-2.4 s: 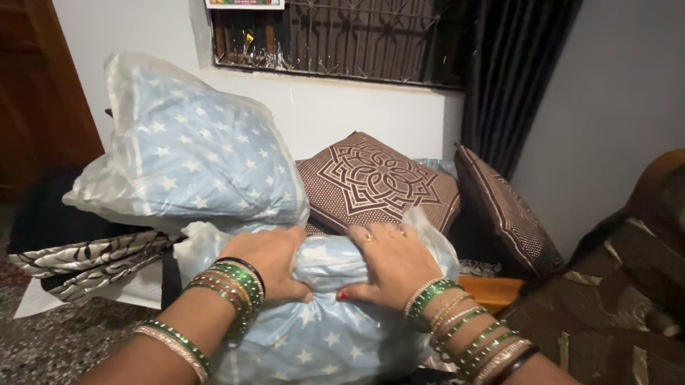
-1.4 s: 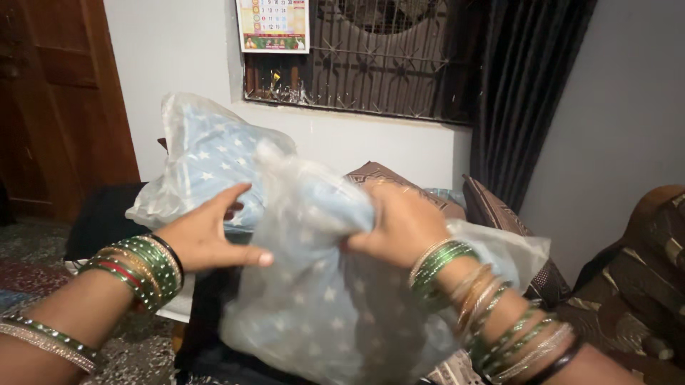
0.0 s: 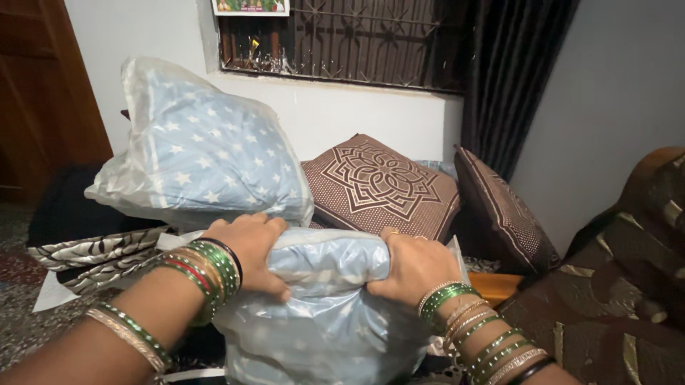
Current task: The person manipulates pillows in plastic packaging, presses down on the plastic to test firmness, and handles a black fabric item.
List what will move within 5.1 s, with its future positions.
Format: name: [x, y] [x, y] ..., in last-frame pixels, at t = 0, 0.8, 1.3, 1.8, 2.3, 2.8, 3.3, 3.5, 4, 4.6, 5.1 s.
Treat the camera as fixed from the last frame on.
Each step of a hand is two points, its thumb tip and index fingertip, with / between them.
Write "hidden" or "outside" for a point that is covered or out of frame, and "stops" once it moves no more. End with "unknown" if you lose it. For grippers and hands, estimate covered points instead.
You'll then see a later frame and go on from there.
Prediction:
blue star-print pillow in plastic wrap: [326, 305] [321, 318] [306, 308] [292, 281] [294, 316] [308, 319] [307, 319] [302, 312] [298, 315] [298, 333] [276, 303]
left hand: [286, 298]/[284, 224] [331, 306]/[323, 264] [296, 306]/[286, 261] [261, 259]/[253, 187] [255, 290]/[260, 221] [297, 311]/[295, 243] [299, 295]/[292, 249] [288, 292]/[280, 245] [287, 292]/[276, 238] [298, 319]/[307, 229] [286, 236]/[274, 204]
right hand: [371, 285]/[386, 252] [350, 301]/[369, 266] [372, 283]/[434, 207] [338, 221]/[355, 185] [311, 315]/[318, 224] [319, 304]/[333, 250] [315, 296]/[325, 242] [349, 308]/[357, 231] [354, 291]/[372, 244] [356, 311]/[362, 252] [348, 210]/[336, 147]

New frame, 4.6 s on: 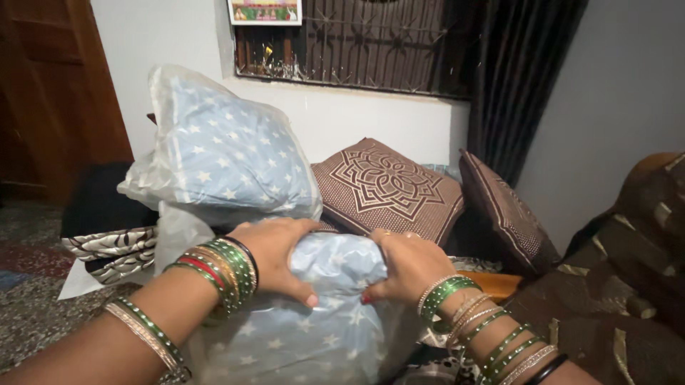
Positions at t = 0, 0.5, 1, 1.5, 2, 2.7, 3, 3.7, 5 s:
blue star-print pillow in plastic wrap: [310, 321] [292, 290] [264, 214] [306, 208] [372, 183] [391, 181] [391, 184] [388, 184] [394, 175]
left hand: [310, 307]/[318, 225] [301, 228]/[289, 200] [247, 118]/[239, 96] [267, 156]/[237, 114] [335, 134]/[322, 126] [388, 180]/[374, 157] [389, 183]/[375, 161] [387, 185]/[373, 162] [344, 209]/[343, 178]
right hand: [365, 302]/[370, 247] [358, 205]/[348, 147] [376, 217]/[367, 243] [409, 191]/[398, 210] [466, 136]/[454, 159] [396, 184]/[415, 165] [397, 186]/[416, 168] [395, 187]/[414, 168] [354, 225]/[359, 202]

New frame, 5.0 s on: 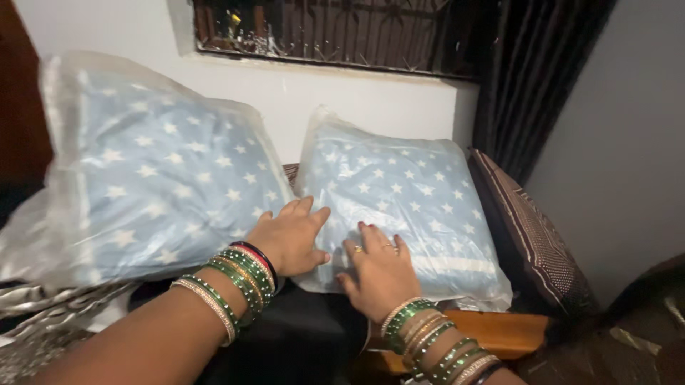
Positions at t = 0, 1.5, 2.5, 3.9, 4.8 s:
black cushion cover: [289, 337] [273, 354] [266, 364] [311, 303] [328, 253]
left hand: [326, 258]/[325, 206] [265, 330]/[268, 295] [234, 336]/[260, 287] [263, 186]/[287, 191] [13, 236]/[3, 215]
right hand: [341, 278]/[348, 241] [343, 356]/[352, 302] [332, 347]/[311, 334] [276, 169]/[328, 34] [569, 45]/[554, 43]

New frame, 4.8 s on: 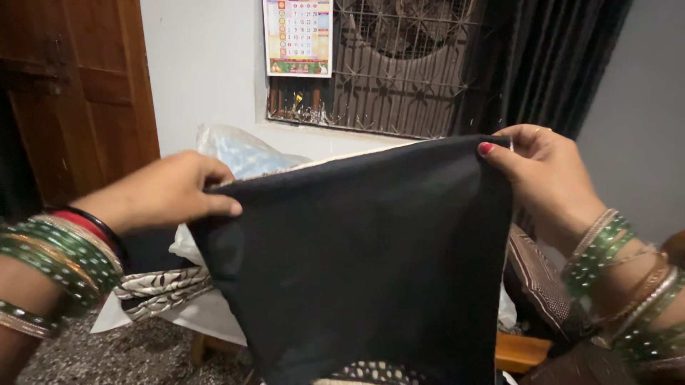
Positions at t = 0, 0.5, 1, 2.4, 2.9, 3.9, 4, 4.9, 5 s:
blue star-print pillow in plastic wrap: [507, 310] [507, 310] [507, 310] [428, 231] [427, 229] [454, 260] [458, 258] outside outside
black cushion cover: [364, 267] [350, 278] outside stops
left hand: [242, 211]/[230, 204] [233, 157]/[226, 153] [269, 266]/[274, 247] [373, 267]/[364, 255] [396, 255]/[358, 239] [415, 227]/[414, 219] [407, 221]/[410, 222] outside/[409, 364] outside/[419, 369]
right hand: [485, 145]/[483, 143] [493, 180]/[487, 190] [399, 278]/[416, 255] [420, 305]/[432, 252] [422, 304]/[432, 255] [526, 280]/[497, 293] [532, 271]/[503, 284] [550, 370]/[545, 365] [536, 376]/[539, 375]

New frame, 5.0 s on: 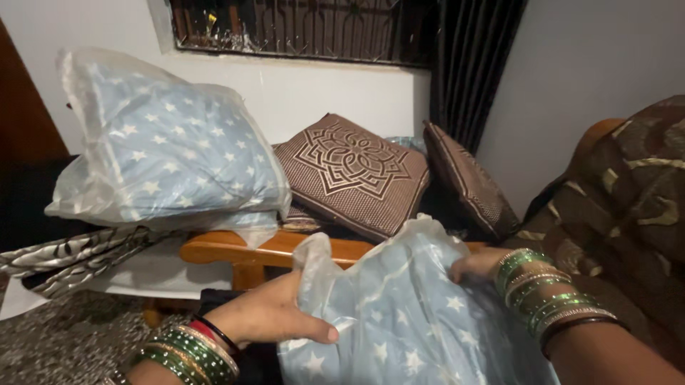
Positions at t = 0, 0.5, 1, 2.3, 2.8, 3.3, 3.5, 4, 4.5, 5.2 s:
blue star-print pillow in plastic wrap: [412, 321] [390, 339] [405, 354] [411, 361] [409, 366] [389, 347] [394, 343] [389, 354] [382, 337] [404, 331]
black cushion cover: [252, 361] [252, 361] [293, 303] [269, 326] [289, 316] [243, 276] [244, 284] [248, 320] [304, 291] [303, 267]
left hand: [335, 337]/[342, 287] [298, 378]/[303, 359] [288, 299]/[269, 317] outside/[274, 381] [291, 314]/[276, 298] [228, 201]/[222, 201] [264, 232]/[252, 228] [276, 270]/[255, 264] [253, 306]/[261, 289] [275, 303]/[267, 295]
right hand: [450, 276]/[455, 275] [364, 292]/[391, 273] [368, 296]/[393, 279] [390, 276]/[416, 272] [374, 267]/[398, 268] [348, 289]/[358, 275] [313, 316]/[324, 291] [315, 283]/[329, 259] [431, 242]/[445, 239] [446, 229]/[462, 233]

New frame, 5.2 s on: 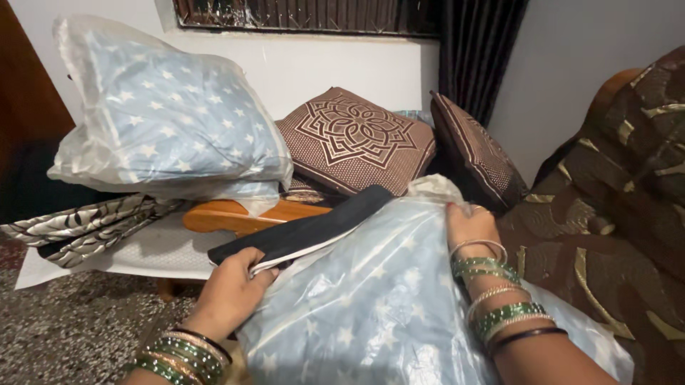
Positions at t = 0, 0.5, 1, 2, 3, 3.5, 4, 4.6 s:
blue star-print pillow in plastic wrap: [407, 305] [437, 305] [443, 309] [471, 314] [450, 313] [439, 309] [422, 314] [403, 317]
black cushion cover: [300, 235] [297, 238] [293, 242] [279, 251] [284, 280] [257, 289] [258, 312] [258, 301]
left hand: [274, 274]/[267, 266] [275, 267]/[274, 261] [272, 266]/[264, 260] [331, 277]/[332, 266] [362, 289]/[348, 293] [334, 269]/[326, 280] [310, 252]/[311, 260] [303, 230]/[308, 235]
right hand: [450, 201]/[468, 206] [270, 343]/[309, 272] [299, 315]/[301, 311] [329, 279]/[328, 269] [407, 247]/[441, 247] [377, 249]/[414, 227] [365, 271]/[383, 242] [331, 291]/[328, 257]

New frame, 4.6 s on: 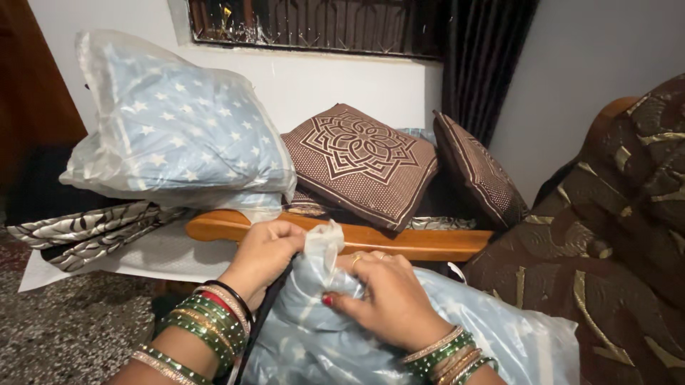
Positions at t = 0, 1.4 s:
blue star-print pillow in plastic wrap: [401, 332] [411, 305]
black cushion cover: [257, 310] [356, 183]
left hand: [305, 240]/[309, 245] [314, 250]/[315, 227]
right hand: [330, 303]/[329, 268] [464, 206]/[463, 195]

